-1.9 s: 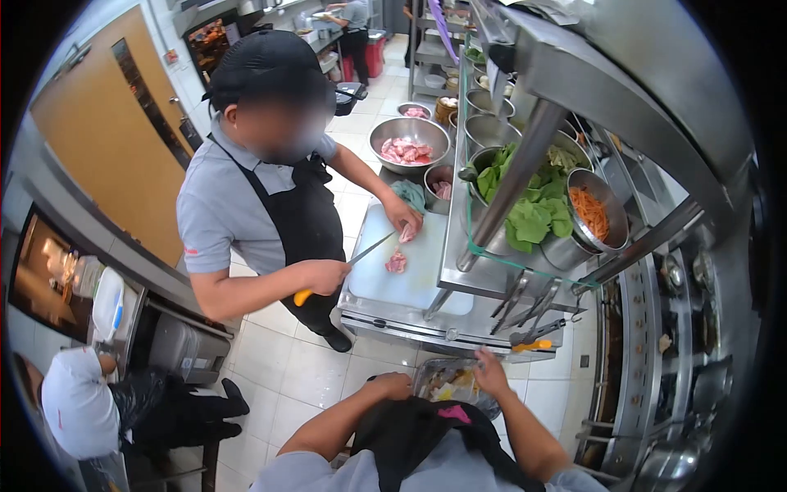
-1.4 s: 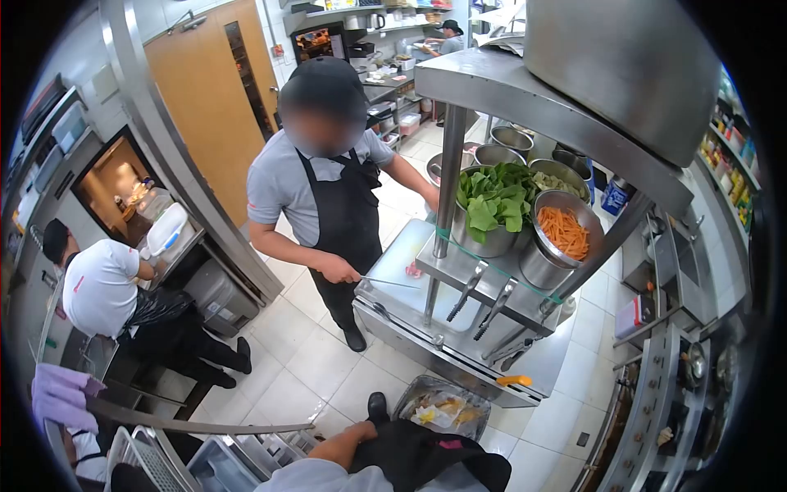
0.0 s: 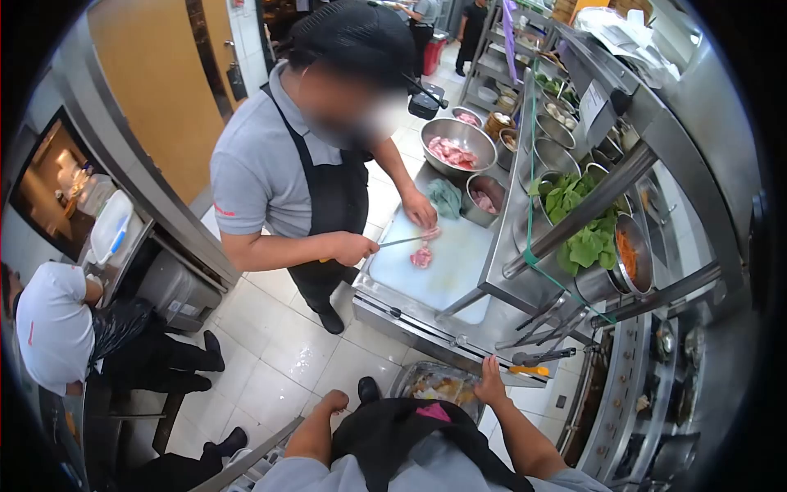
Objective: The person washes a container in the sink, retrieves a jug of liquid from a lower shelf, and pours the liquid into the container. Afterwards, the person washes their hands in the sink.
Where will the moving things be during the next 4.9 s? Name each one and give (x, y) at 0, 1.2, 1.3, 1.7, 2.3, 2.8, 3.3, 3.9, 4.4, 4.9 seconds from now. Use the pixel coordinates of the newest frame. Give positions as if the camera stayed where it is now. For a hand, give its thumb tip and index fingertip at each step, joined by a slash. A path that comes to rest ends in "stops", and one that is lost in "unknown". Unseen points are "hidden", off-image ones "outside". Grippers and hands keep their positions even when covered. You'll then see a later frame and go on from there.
left hand: (344, 396)/(346, 402) (352, 383)/(351, 387) (352, 383)/(351, 389) (351, 384)/(350, 390) (351, 381)/(351, 387) (366, 377)/(364, 380) (355, 395)/(353, 399) (351, 386)/(352, 391) stops

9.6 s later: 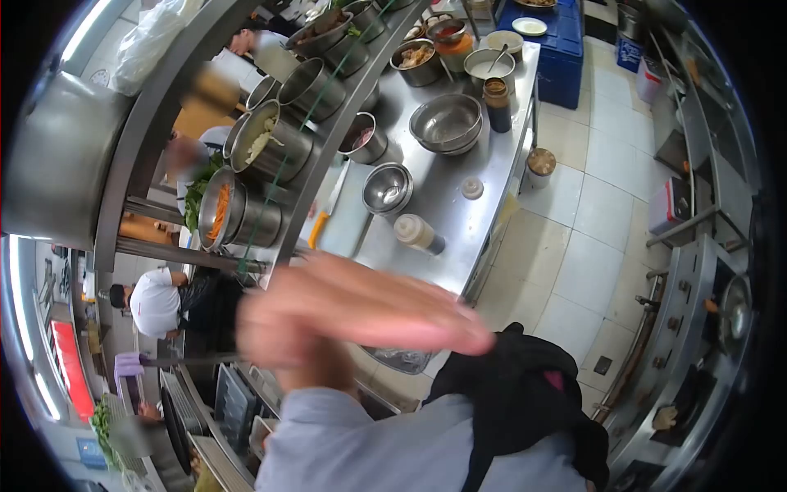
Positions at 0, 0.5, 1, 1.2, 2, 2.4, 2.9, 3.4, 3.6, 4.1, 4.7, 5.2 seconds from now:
left hand: (280, 338)/(443, 325) (559, 143)/(552, 186) (563, 244)/(554, 247) (572, 164)/(565, 170) (585, 42)/(581, 47) (567, 101)/(565, 107) (658, 194)/(656, 200) (652, 259)/(647, 262) (647, 255)/(645, 258) (607, 212)/(607, 212) (528, 153)/(521, 159) (508, 168)/(507, 176)
right hand: (565, 414)/(564, 412) (639, 273)/(635, 275) (623, 216)/(618, 215) (635, 205)/(631, 207) (651, 122)/(650, 127) (597, 56)/(595, 59) (583, 98)/(578, 102) (583, 135)/(579, 135) (578, 133)/(576, 136) (582, 120)/(581, 124) (582, 112)/(566, 116) (577, 112)/(563, 116)

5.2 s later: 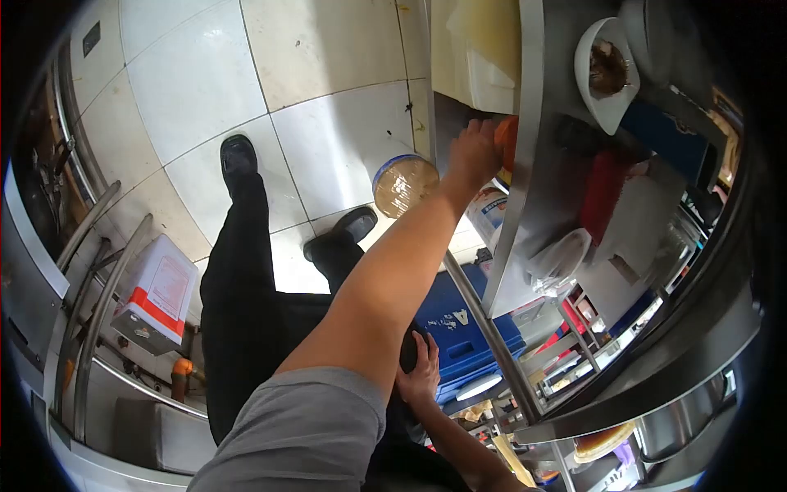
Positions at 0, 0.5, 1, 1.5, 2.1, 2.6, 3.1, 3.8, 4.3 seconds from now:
dark sauce jug with yellow label: (503, 178) (503, 178) (503, 178) (503, 178) (486, 181) (474, 198) (464, 185) (348, 138) (140, 255)
red jug cap: hidden hidden hidden hidden hidden hidden hidden (402, 176) (157, 260)
blue-rimmed tub with brown film-covered top: (403, 184) (403, 184) (403, 184) (403, 184) (403, 184) (403, 184) (378, 196) (461, 245) (503, 263)
white labelled tub with blue lid: (489, 213) (489, 213) (481, 193) (488, 199) (472, 255) hidden hidden hidden hidden
left hand: (500, 141)/(491, 122) (502, 139)/(491, 127) (517, 214)/(516, 204) (544, 221)/(550, 214) (497, 227)/(505, 217) (489, 246)/(491, 237) (499, 227)/(485, 216) (382, 187)/(362, 171) (166, 295)/(150, 289)
right hand: (395, 359)/(419, 331) (402, 348)/(421, 321) (402, 348)/(419, 323) (406, 338)/(422, 315) (484, 249)/(478, 246) (449, 231)/(445, 227) (388, 220)/(379, 212) (473, 272)/(466, 257) (407, 313)/(409, 292)

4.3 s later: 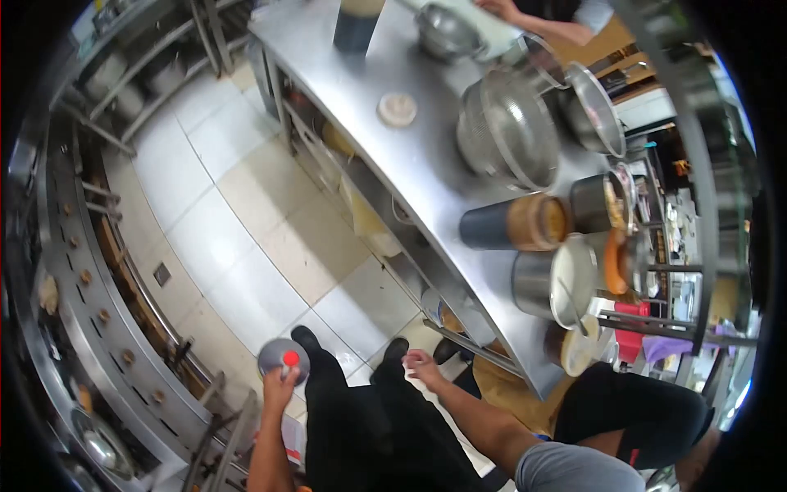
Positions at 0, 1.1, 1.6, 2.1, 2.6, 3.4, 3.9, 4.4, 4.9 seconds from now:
dark sauce jug with yellow label: (282, 359) (260, 160) (264, 97) (317, 97) (335, 122) (416, 159) (502, 182) (475, 180) (456, 162)
red jug cap: (290, 358) (303, 141) (297, 82) (372, 75) (468, 92) (612, 157) (657, 190) (691, 250) (595, 350)
left hand: (297, 367)/(287, 374) (298, 189)/(268, 203) (276, 121)/(243, 129) (345, 118)/(306, 123) (404, 145)/(349, 148) (523, 114)/(482, 115) (621, 185)/(578, 163) (593, 197)/(552, 165) (578, 212)/(546, 168)
right hand: (406, 356)/(407, 349) (272, 132)/(345, 144) (269, 50)/(318, 107) (374, 34)/(411, 113) (553, 75)/(542, 134) (677, 164)/(656, 113) (653, 218)/(655, 184) (683, 268)/(696, 237) (593, 357)/(599, 335)

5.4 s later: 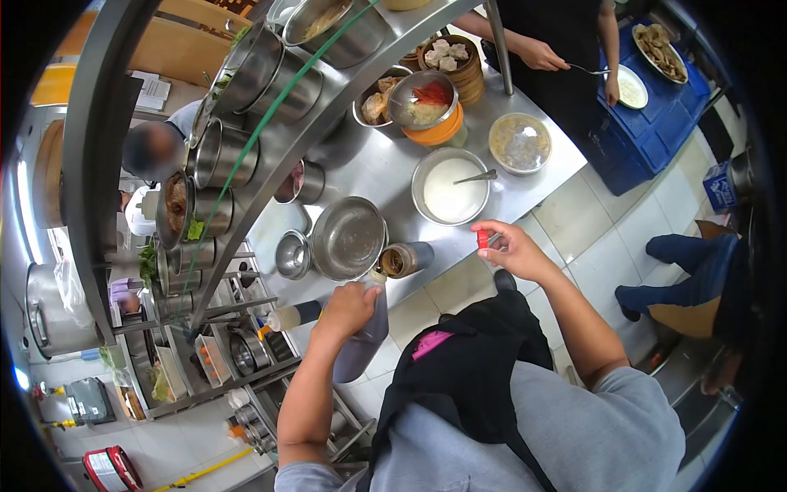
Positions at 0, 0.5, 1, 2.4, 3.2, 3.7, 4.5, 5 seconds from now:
dark sauce jug with yellow label: (362, 336) (349, 336) (343, 334) (310, 361) stops
open sauce-stained squeeze bottle: (405, 260) (405, 260) (402, 259) (351, 291) stops
left hand: (377, 285)/(360, 294) (377, 286)/(359, 292) (377, 286)/(361, 293) (325, 317)/(316, 322) (319, 315)/(309, 319) stops
right hand: (481, 251)/(474, 228) (474, 256)/(471, 241) (412, 278)/(411, 237) (358, 307)/(360, 277) stops

